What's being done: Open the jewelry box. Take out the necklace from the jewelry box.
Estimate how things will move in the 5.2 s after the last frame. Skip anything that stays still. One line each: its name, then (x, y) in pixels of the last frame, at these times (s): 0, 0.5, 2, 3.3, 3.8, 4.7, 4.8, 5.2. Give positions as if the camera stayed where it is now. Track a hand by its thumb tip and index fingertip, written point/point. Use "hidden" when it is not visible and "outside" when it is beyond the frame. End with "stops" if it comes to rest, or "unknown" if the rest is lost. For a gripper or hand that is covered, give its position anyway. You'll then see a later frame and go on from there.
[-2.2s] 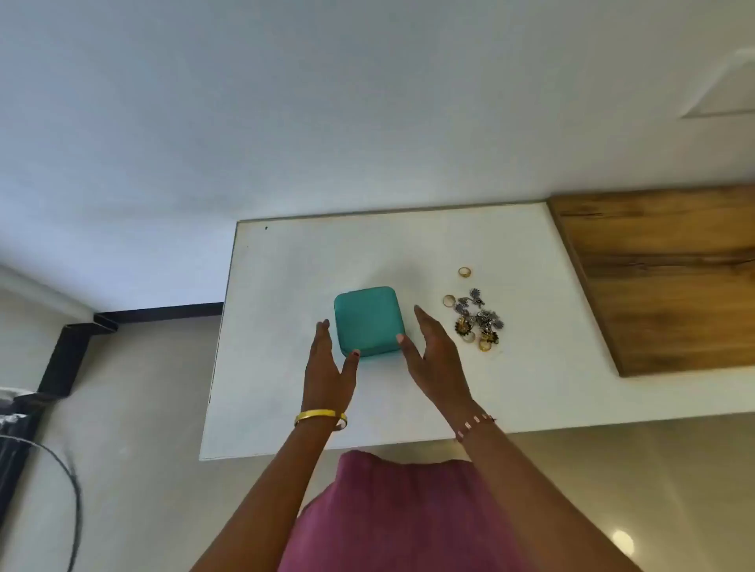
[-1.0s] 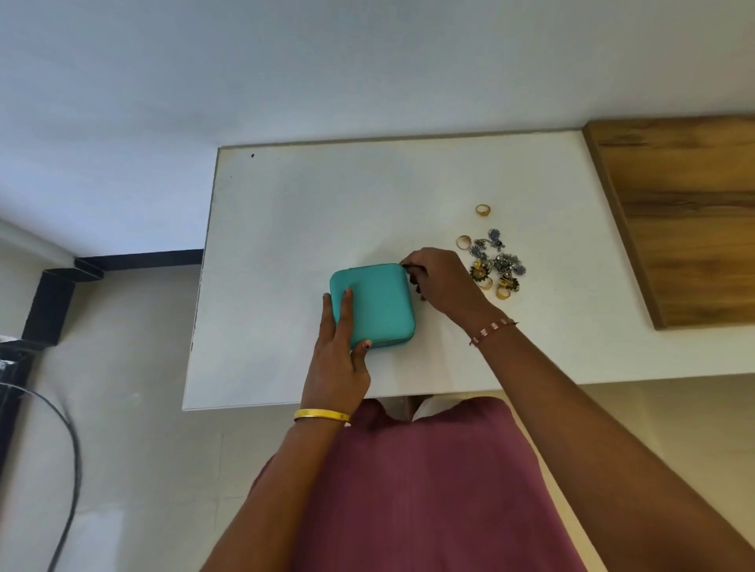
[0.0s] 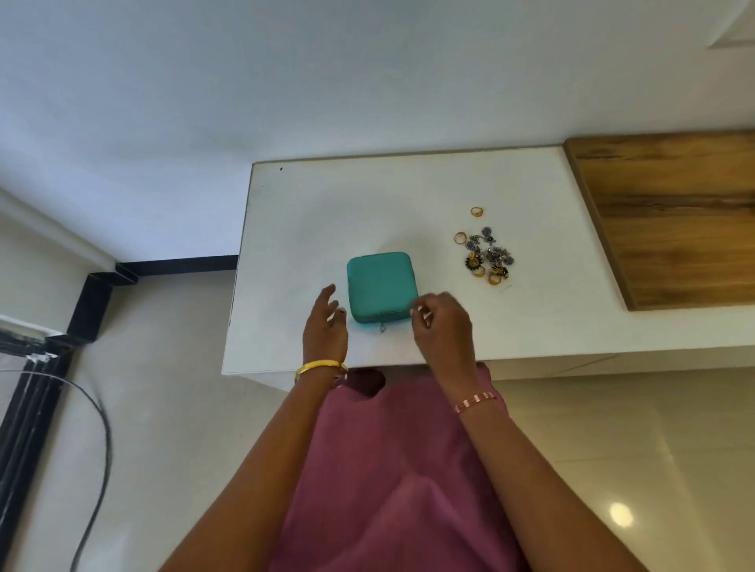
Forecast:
thin gold necklace with heart pendant: hidden hidden hidden (383, 308) (394, 289) (423, 237) (439, 227) (465, 265)
left hand: (340, 315)/(336, 288) (389, 318)/(386, 329) (356, 307)/(352, 280) (342, 301)/(338, 283) (346, 314)/(344, 293) (344, 312)/(341, 293) (346, 314)/(344, 292) (350, 318)/(350, 294)
right hand: (417, 310)/(415, 302) (400, 304)/(392, 279) (403, 296)/(405, 278) (425, 226)/(431, 225) (387, 329)/(385, 317) (436, 224)/(432, 226) (457, 208)/(455, 210) (477, 247)/(475, 247)

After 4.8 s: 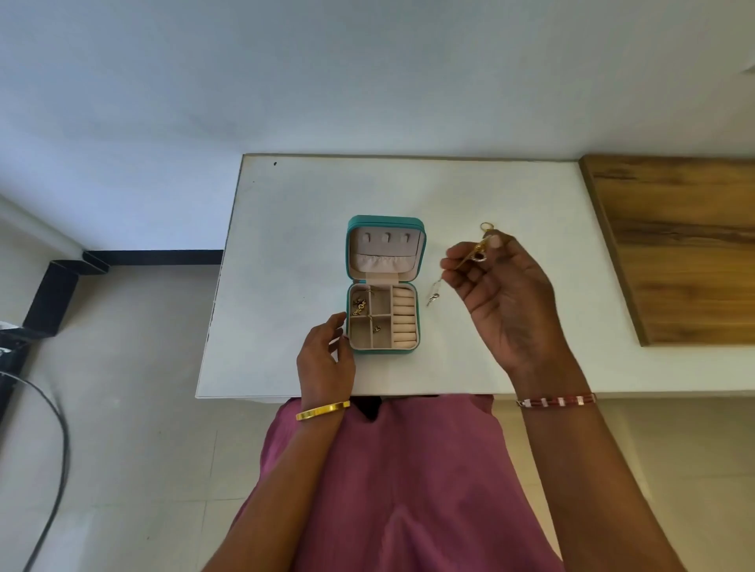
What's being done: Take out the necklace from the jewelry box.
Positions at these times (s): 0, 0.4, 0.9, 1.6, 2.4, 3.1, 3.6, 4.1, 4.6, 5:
teal jewelry box: (383, 291) (382, 292) (382, 292) (385, 285) (386, 287) (386, 287) (386, 287) (377, 285) (375, 282) (373, 280)
thin gold necklace with heart pendant: (465, 261) (482, 297) (465, 314) (444, 334) stops
dark chain necklace with gold charm: (359, 307) (359, 307) (359, 307) (361, 306) (438, 274) (467, 348) (457, 346) (471, 352) stops
left hand: (341, 336)/(340, 310) (345, 340)/(347, 313) (348, 338)/(338, 310) (348, 340)/(341, 309) (411, 296)/(430, 313) (457, 345)/(464, 325) (378, 331)/(392, 315) (341, 341)/(337, 313) stops
right hand: (485, 236)/(483, 240) (495, 275)/(495, 277) (414, 302)/(416, 298) (379, 301)/(380, 305) (514, 228)/(501, 234) (486, 348)/(474, 338) (465, 327)/(457, 316) (407, 326)/(409, 308) (359, 286)/(373, 295) (360, 286)/(371, 292)

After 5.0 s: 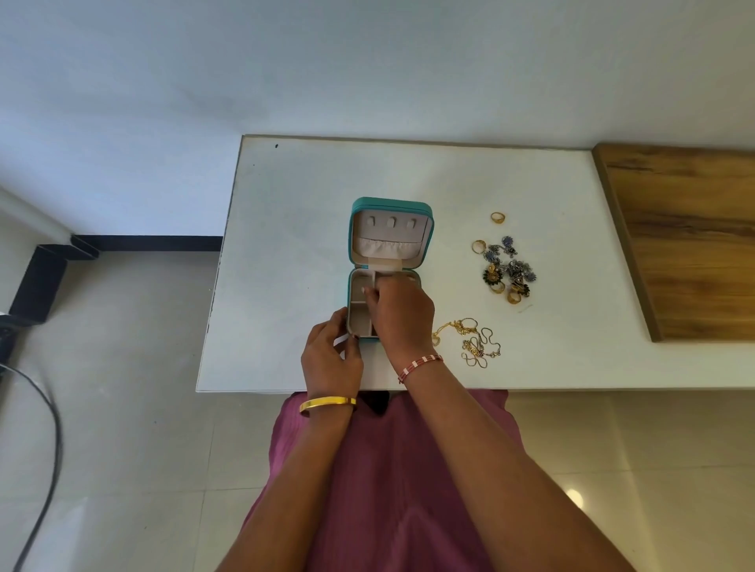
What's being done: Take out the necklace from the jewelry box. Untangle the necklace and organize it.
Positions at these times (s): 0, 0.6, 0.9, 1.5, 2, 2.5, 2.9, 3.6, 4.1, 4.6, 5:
thin gold necklace with heart pendant: (452, 327) (452, 327) (452, 327) (465, 323) (477, 319) (490, 291) (492, 326) (463, 315) (417, 345) (390, 335) (390, 337)
left hand: (348, 337)/(340, 307) (340, 329)/(337, 301) (402, 343)/(413, 323) (411, 355)/(418, 331) (399, 326)/(396, 306) (432, 285)/(434, 267) (469, 279)/(476, 258) (368, 296)/(369, 322) (340, 331)/(354, 322) (320, 334)/(323, 325) (326, 342)/(323, 334)
right hand: (369, 277)/(379, 284) (414, 295)/(415, 296) (481, 323)/(477, 318) (436, 332)/(439, 327) (478, 290)/(478, 284) (494, 255)/(482, 248) (514, 255)/(499, 246) (534, 286)/(548, 301) (471, 315)/(467, 320) (443, 314)/(447, 316) (444, 316)/(451, 313)

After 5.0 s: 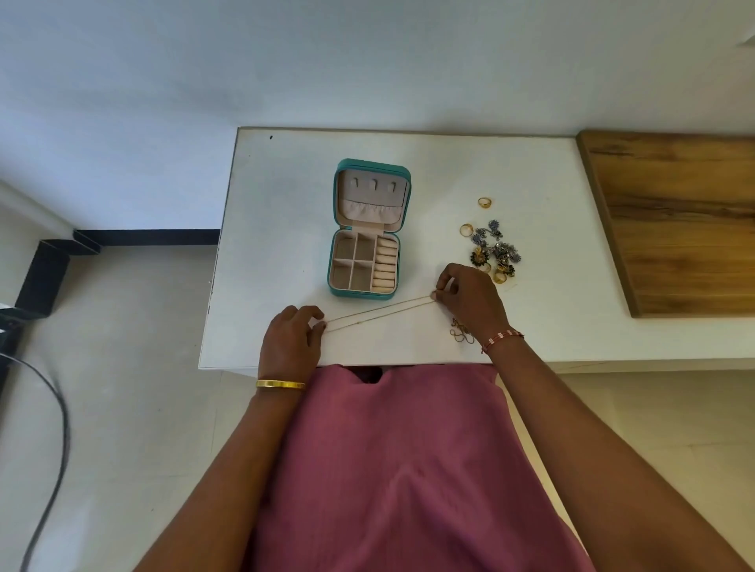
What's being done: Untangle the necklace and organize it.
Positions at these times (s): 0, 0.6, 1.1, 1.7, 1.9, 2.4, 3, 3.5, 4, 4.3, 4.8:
dark chain necklace with gold charm: (461, 333) (461, 333) (465, 320) (493, 320) (496, 325) (444, 399) (397, 418) (408, 346) (481, 410) (411, 467) (433, 469)
left hand: (321, 321)/(318, 314) (349, 314)/(352, 309) (405, 350)/(414, 347) (410, 352)/(424, 348) (424, 317)/(433, 298) (448, 283)/(462, 272) (275, 255)/(284, 255) (299, 330)/(313, 319) (381, 305)/(394, 256) (400, 308)/(426, 324) (384, 309)/(412, 344)
right hand: (433, 296)/(439, 293) (481, 312)/(478, 311) (470, 327)/(471, 324) (505, 298)/(499, 303) (500, 288)/(501, 297) (479, 298)/(461, 300) (466, 337)/(463, 365) (502, 273)/(485, 285) (412, 316)/(396, 312) (430, 338)/(440, 325) (448, 319)/(442, 336)

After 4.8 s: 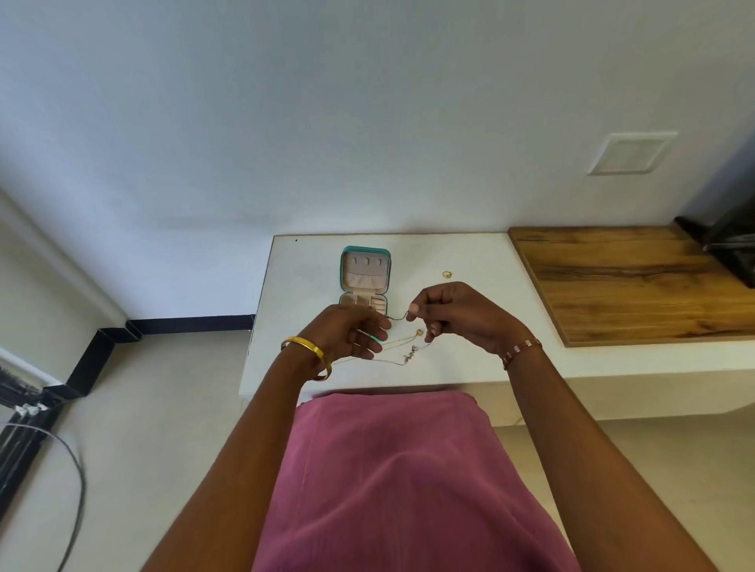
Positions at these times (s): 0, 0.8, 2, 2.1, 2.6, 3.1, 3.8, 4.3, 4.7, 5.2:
teal jewelry box: (365, 292) (365, 292) (365, 292) (365, 292) (365, 292) (365, 288) (376, 277) stops
thin gold necklace with heart pendant: (389, 343) (389, 343) (389, 343) (389, 343) (389, 343) (389, 343) (389, 343) (390, 334) (398, 286) (410, 285)
dark chain necklace with gold charm: (395, 350) (388, 333) (383, 360) stops
left hand: (373, 308)/(389, 325) (315, 315)/(319, 323) (331, 370)/(327, 368) (329, 367)/(326, 366) (341, 345)/(342, 332) (341, 328)/(341, 313) (351, 327)/(349, 316) (369, 328)/(370, 320) (393, 295)/(397, 287) (404, 284)/(410, 278)
right hand: (408, 310)/(406, 319) (446, 317)/(446, 325) (431, 342)/(433, 338) (433, 338)/(435, 335) (434, 367)/(421, 347) (383, 329)/(380, 319) (426, 320)/(421, 313) (421, 329)/(421, 328) (399, 288)/(399, 282) (411, 267)/(403, 263)

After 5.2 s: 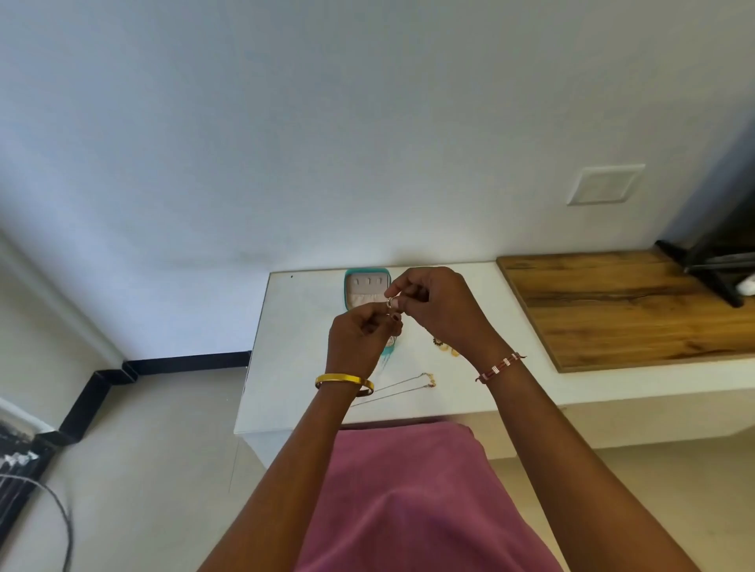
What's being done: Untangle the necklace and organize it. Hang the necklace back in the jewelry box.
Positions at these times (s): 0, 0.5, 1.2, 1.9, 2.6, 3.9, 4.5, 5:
thin gold necklace with heart pendant: (393, 318) (409, 356) (404, 343) (379, 387) (376, 383) (367, 287) (365, 269) (362, 273)
left hand: (391, 317)/(397, 311) (380, 322)/(401, 313) (326, 315)/(337, 331) (383, 317)/(390, 320) (354, 315)/(366, 328) (343, 280)/(350, 282) (346, 271)/(351, 272) (347, 274)/(352, 273)
right hand: (397, 301)/(389, 297) (405, 304)/(401, 300) (456, 327)/(454, 323) (394, 340)/(383, 330) (402, 340)/(398, 349) (389, 278)/(388, 280) (387, 268)/(385, 270) (378, 258)/(372, 263)

